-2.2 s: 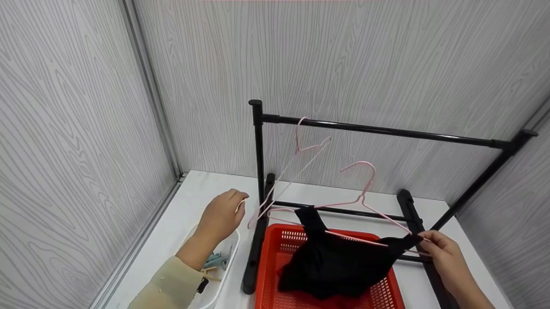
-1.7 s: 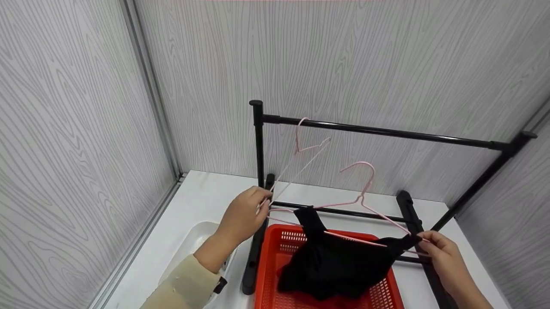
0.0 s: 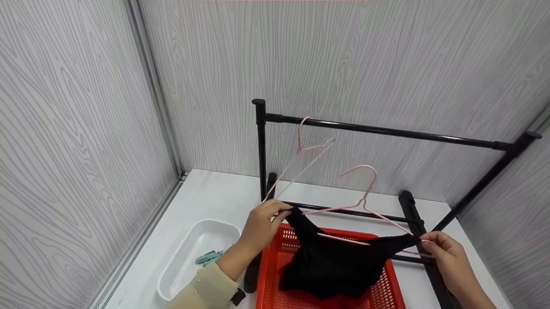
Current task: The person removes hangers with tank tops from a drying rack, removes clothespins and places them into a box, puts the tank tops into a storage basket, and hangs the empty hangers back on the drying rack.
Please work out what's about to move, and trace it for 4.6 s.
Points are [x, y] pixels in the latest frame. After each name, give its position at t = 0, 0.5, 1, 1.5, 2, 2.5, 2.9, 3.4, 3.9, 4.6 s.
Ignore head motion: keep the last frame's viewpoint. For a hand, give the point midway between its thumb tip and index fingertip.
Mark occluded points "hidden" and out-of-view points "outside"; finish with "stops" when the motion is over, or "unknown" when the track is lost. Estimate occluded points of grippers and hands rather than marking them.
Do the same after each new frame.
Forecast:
pink wire hanger: [359, 217] [364, 216] [368, 214] [366, 213] [361, 215] [359, 215] [357, 218] [353, 220] [352, 220] [345, 220]
left hand: [288, 207] [272, 205] [266, 221] [280, 244] [284, 250] [287, 239] [294, 215] [300, 213] [299, 214] [293, 216]
right hand: [416, 236] [418, 236] [421, 236] [419, 235] [416, 236] [415, 237] [414, 236] [412, 235] [409, 227] [411, 227]

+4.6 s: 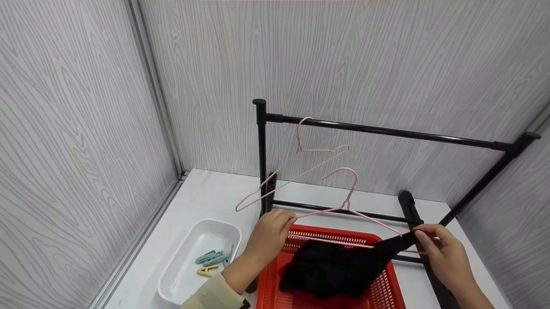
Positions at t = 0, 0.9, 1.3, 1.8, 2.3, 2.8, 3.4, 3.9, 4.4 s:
pink wire hanger: [345, 220] [332, 208] [333, 207] [335, 208] [335, 209] [337, 215] [342, 221] [343, 218] [346, 216]
left hand: [293, 215] [280, 208] [283, 208] [284, 209] [285, 209] [285, 212] [291, 216] [292, 213] [283, 171]
right hand: [410, 227] [413, 234] [387, 244] [374, 250] [400, 237] [408, 229] [405, 234] [408, 233] [412, 233]

